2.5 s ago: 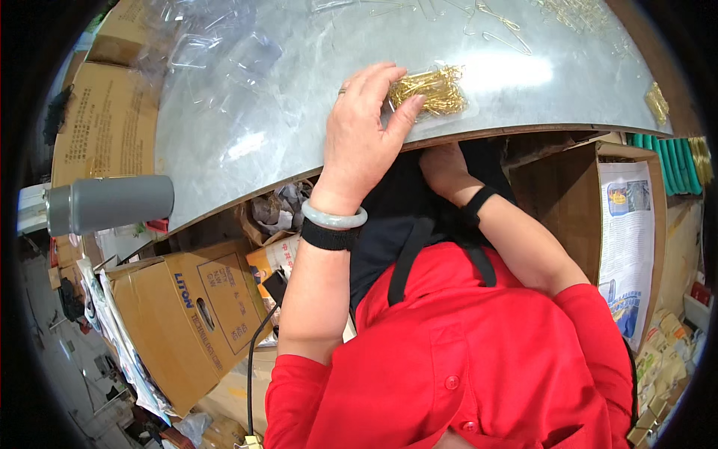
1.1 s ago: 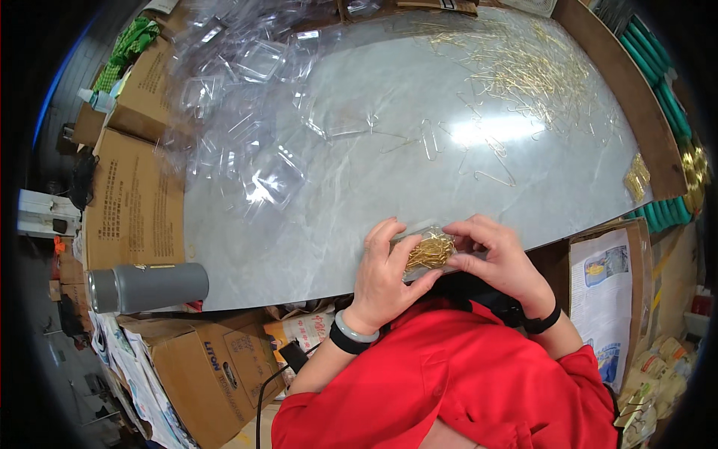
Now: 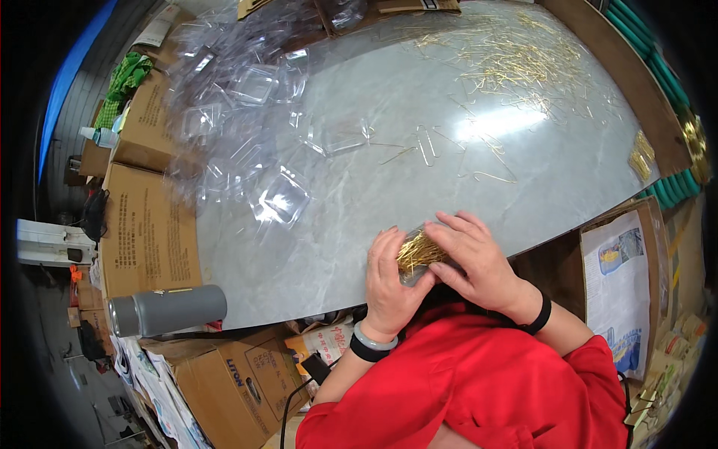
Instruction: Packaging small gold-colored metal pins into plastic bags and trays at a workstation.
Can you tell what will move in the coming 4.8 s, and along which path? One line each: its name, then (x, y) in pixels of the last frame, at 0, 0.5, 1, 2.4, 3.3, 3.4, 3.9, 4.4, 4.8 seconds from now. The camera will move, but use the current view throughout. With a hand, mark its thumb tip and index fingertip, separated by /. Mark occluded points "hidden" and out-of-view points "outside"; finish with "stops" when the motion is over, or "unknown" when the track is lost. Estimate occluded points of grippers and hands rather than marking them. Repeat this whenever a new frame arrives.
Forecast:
clear plastic box of gold pins: (420, 253) (422, 249) (425, 250) (431, 248) (427, 253) (428, 255) (439, 248) (438, 247) (432, 250)
left hand: (430, 267)/(402, 232) (424, 262)/(413, 235) (438, 270)/(415, 233) (452, 266)/(411, 219) (449, 269)/(411, 224) (449, 270)/(408, 227) (448, 266)/(422, 232) (449, 267)/(423, 233) (450, 279)/(410, 229)
right hand: (437, 262)/(433, 222) (428, 276)/(426, 217) (434, 244)/(430, 208) (468, 240)/(467, 228) (432, 221)/(419, 201) (427, 228)/(413, 212) (462, 228)/(463, 221) (446, 239)/(442, 219) (435, 261)/(438, 228)

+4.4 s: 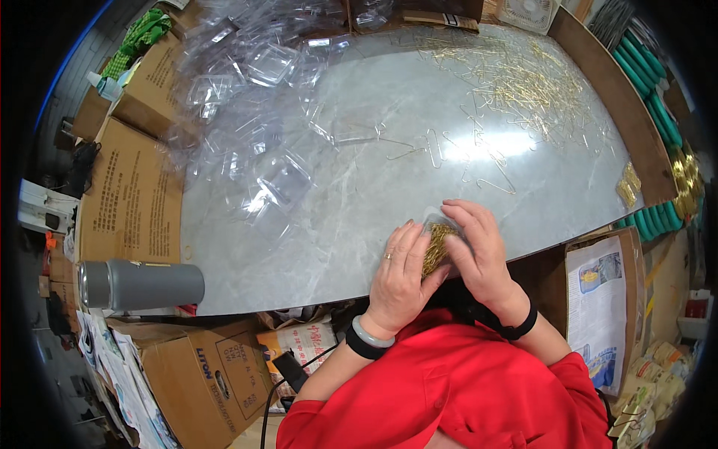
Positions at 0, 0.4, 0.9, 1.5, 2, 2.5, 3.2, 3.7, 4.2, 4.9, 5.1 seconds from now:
clear plastic box of gold pins: (438, 246) (432, 248) (427, 254) (436, 248) (446, 243) (446, 241) (513, 220) (616, 202) (620, 183) (617, 190) (617, 190)
bunch of loose gold pins: hidden hidden hidden hidden hidden hidden hidden hidden hidden (463, 129) (451, 166)
left hand: (444, 268)/(425, 230) (445, 279)/(413, 225) (439, 277)/(407, 224) (438, 279)/(423, 226) (433, 269)/(423, 223) (435, 271)/(420, 221) (391, 261)/(387, 225) (389, 261)/(392, 228) (401, 261)/(401, 229) (414, 262)/(409, 229) (423, 261)/(417, 228)
right hand: (446, 239)/(445, 218) (434, 259)/(441, 226) (416, 274)/(420, 222) (433, 268)/(437, 222) (448, 267)/(458, 209) (441, 275)/(441, 225) (485, 239)/(505, 201) (595, 195)/(615, 195) (592, 179)/(622, 171) (447, 174)/(446, 133) (451, 230)/(443, 178)

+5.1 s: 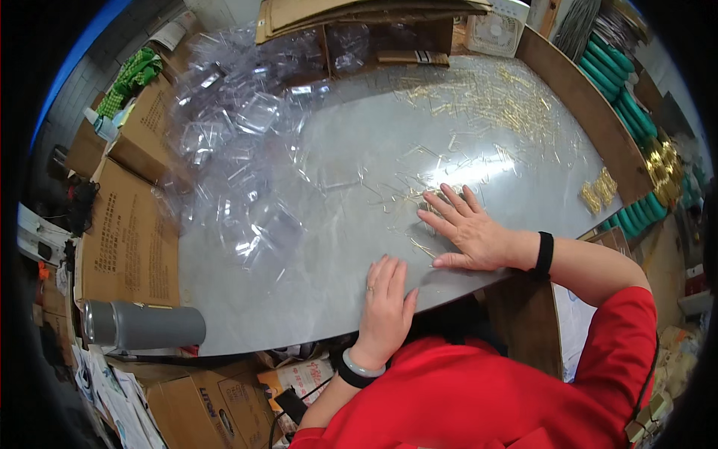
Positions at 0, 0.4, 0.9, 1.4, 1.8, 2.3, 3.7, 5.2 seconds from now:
bunch of loose gold pins: (430, 202) (432, 213) (414, 238) (420, 246) (398, 257) (412, 240) (412, 266) (416, 265)
left hand: (412, 293)/(403, 263) (416, 299)/(400, 261) (402, 293)/(379, 249) (425, 293)/(408, 250) (403, 296)/(381, 251) (416, 285)/(409, 250) (421, 288)/(390, 240) (418, 287)/(395, 255)
right hand: (435, 262)/(423, 214) (446, 270)/(443, 232) (455, 269)/(458, 238) (440, 265)/(442, 241) (426, 281)/(417, 265) (477, 222)/(483, 208) (433, 251)/(414, 245) (400, 238)/(381, 228)

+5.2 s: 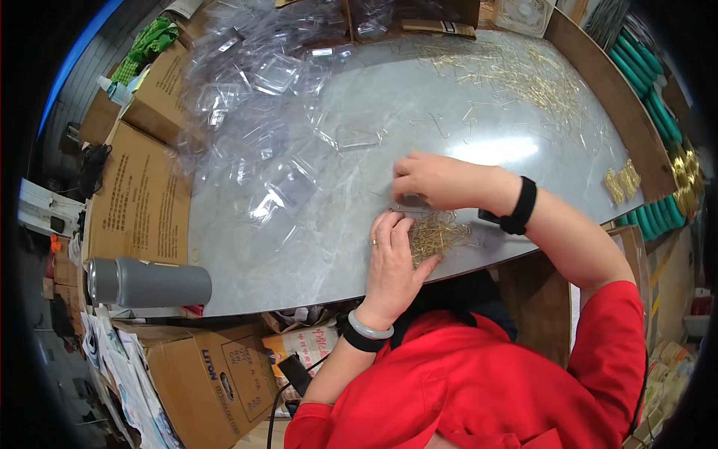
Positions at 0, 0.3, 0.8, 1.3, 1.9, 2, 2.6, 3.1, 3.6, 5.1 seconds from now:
bunch of loose gold pins: (433, 233) (433, 234) (437, 228) (431, 233) (434, 237) (434, 236) (409, 246) (420, 238) (422, 241) (429, 236)
left hand: (434, 257)/(412, 220) (433, 257)/(404, 213) (435, 255)/(414, 206) (433, 250)/(411, 204) (436, 255)/(423, 209) (439, 259)/(418, 205) (395, 265)/(388, 243) (408, 259)/(405, 214) (405, 260)/(399, 226) (423, 260)/(409, 223)
right hand: (419, 204)/(400, 193) (459, 242)/(435, 198) (477, 226)/(465, 192) (454, 239)/(442, 210) (449, 235)/(441, 209) (445, 247)/(440, 209) (435, 264)/(423, 235) (432, 258)/(424, 224) (434, 260)/(425, 227) (440, 256)/(434, 218)

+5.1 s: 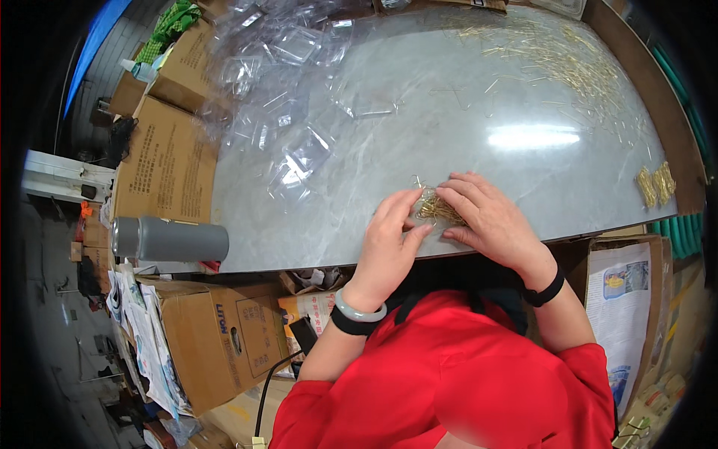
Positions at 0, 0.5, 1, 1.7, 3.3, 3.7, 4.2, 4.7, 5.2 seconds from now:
bunch of loose gold pins: (439, 209) (439, 216) (444, 215) (456, 215) (451, 218) (451, 218) (448, 206) stops
left hand: (430, 233)/(419, 194) (421, 227)/(419, 189) (431, 233)/(424, 190) (438, 242)/(431, 182) (450, 235)/(446, 180) (443, 232)/(447, 186) (444, 225)/(437, 179) stops
right hand: (449, 232)/(444, 191) (450, 238)/(445, 201) (446, 234)/(452, 189) (464, 239)/(456, 179) (462, 235)/(460, 190) (453, 237)/(456, 182) (455, 220)/(460, 181) (466, 213)/(459, 189) (466, 203)/(458, 176)

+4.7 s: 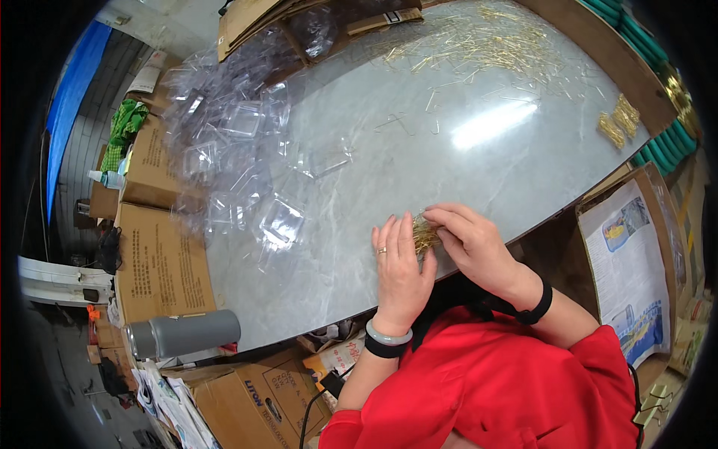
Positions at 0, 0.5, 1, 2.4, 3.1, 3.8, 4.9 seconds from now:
bunch of loose gold pins: (424, 233) (424, 233) (422, 235) (411, 238) (410, 241) (413, 242) (451, 234)
left hand: (427, 250)/(407, 213) (426, 248)/(409, 214) (424, 252)/(405, 212) (388, 259)/(380, 249) (398, 258)/(384, 239) (384, 268)/(370, 240) (441, 251)/(434, 211)
right hand: (444, 234)/(429, 215) (441, 224)/(424, 203) (428, 273)/(429, 223) (431, 248)/(420, 222) (432, 247)/(418, 230) (430, 251)/(411, 226) (468, 252)/(452, 200)

